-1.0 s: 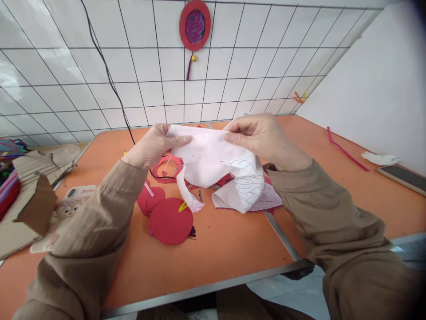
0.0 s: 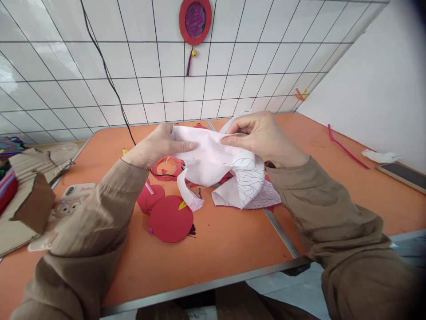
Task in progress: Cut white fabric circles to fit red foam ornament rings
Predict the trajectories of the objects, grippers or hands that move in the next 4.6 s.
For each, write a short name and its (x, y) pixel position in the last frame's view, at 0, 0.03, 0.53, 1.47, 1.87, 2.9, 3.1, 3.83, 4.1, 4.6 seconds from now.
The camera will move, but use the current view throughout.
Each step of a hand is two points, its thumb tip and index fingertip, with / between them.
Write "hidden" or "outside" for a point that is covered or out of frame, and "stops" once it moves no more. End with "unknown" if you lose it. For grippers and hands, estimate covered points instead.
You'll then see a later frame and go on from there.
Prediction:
white fabric piece: (223, 164) (223, 164) (223, 163) (222, 167) (224, 168) (220, 174) (218, 176) (217, 180) (218, 184) (220, 189)
left hand: (198, 143)/(191, 142) (198, 145)/(191, 143) (193, 145)/(192, 143) (194, 147)/(193, 127) (189, 148)/(188, 150) unknown
right hand: (219, 140)/(228, 143) (218, 140)/(228, 143) (220, 148)/(231, 150) (222, 150)/(239, 149) (224, 153)/(235, 155) (211, 148)/(231, 149) (208, 152)/(228, 155) (210, 163)/(233, 162) (207, 167)/(231, 169) (210, 169)/(226, 176)

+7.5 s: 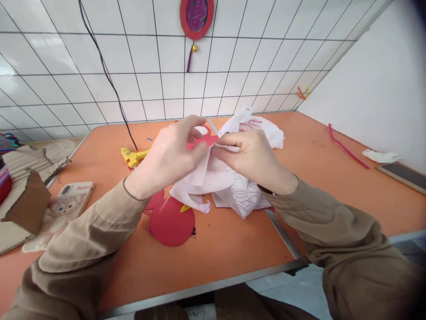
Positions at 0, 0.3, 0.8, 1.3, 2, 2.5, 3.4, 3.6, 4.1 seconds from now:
white fabric piece: (220, 182) (223, 185) (213, 184) (217, 171) (217, 175) (221, 177) (224, 178) (223, 179) (226, 163)
left hand: (207, 147)/(211, 132) (190, 165)/(198, 169) (193, 161)/(179, 165) (204, 155)/(194, 158) (197, 145)/(189, 154) (206, 157)/(201, 160) (216, 152)/(207, 165) (212, 148)/(206, 154) (206, 166)/(208, 166)
right hand: (211, 148)/(212, 158) (202, 160)/(215, 171) (202, 163)/(202, 165) (210, 144)/(212, 150) (205, 150)/(219, 153) (207, 146)/(216, 153) (203, 153)/(204, 159) (205, 152)/(205, 156) (227, 128)/(229, 136)

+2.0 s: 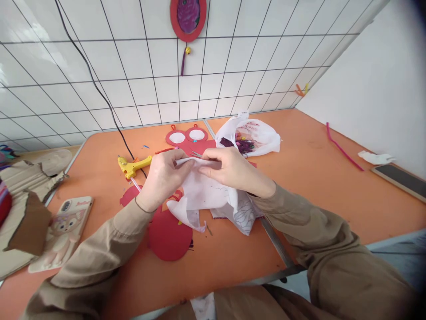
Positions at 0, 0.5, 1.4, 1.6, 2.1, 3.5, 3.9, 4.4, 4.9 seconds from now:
white fabric piece: (212, 193) (215, 196) (217, 200) (218, 198) (220, 182) (219, 194) stops
left hand: (191, 162)/(183, 172) (201, 175)/(196, 179) (210, 174)/(201, 185) (206, 168)/(201, 172) (201, 185)/(202, 183) (198, 165)/(194, 163) (204, 169)/(191, 178) (190, 178)/(177, 179) (192, 182)/(203, 186)
right hand: (200, 166)/(213, 169) (201, 163)/(211, 170) (197, 174)/(199, 177) (199, 171)/(200, 173) (220, 148)/(223, 155) (203, 171)/(216, 176) (199, 173)/(217, 178) (200, 167)/(223, 173) (198, 175)/(219, 172)

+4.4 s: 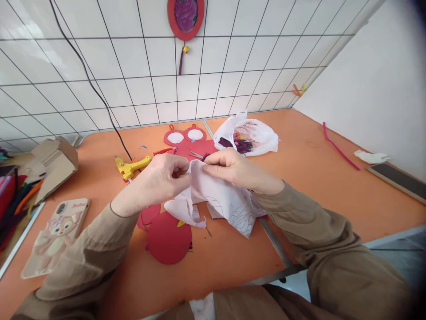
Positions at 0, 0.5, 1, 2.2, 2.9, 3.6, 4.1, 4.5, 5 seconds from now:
white fabric piece: (218, 196) (220, 197) (216, 192) (216, 187) (216, 194) (219, 180) (263, 168) (265, 202) (253, 226)
left hand: (189, 179)/(175, 180) (191, 183)/(202, 187) (204, 174)/(189, 177) (193, 158)/(183, 165) (186, 180)/(190, 179) (182, 167)/(171, 171) (202, 165)/(191, 172) (217, 197)/(207, 203) (211, 216)/(201, 218)
right hand: (199, 168)/(222, 173) (196, 176)/(218, 173) (202, 172)/(222, 170) (213, 169)/(213, 169) (208, 168)/(208, 174) (225, 154)/(232, 159) (282, 123)/(271, 121) (301, 182)/(286, 164) (229, 223)/(233, 225)

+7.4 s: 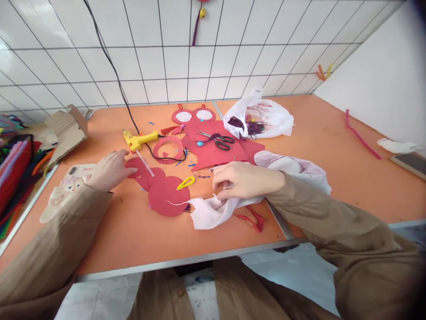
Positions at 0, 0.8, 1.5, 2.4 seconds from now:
white fabric piece: (250, 196) (243, 179) (233, 170) (237, 172)
small red foam circle: (136, 168) (131, 167) (178, 172) (201, 151)
left hand: (135, 166)/(129, 157) (131, 166)/(128, 153) (178, 174)/(179, 176) (204, 154)/(201, 159)
right hand: (217, 195)/(220, 195) (219, 170)/(220, 170) (222, 156)/(228, 155) (220, 157)/(211, 160)

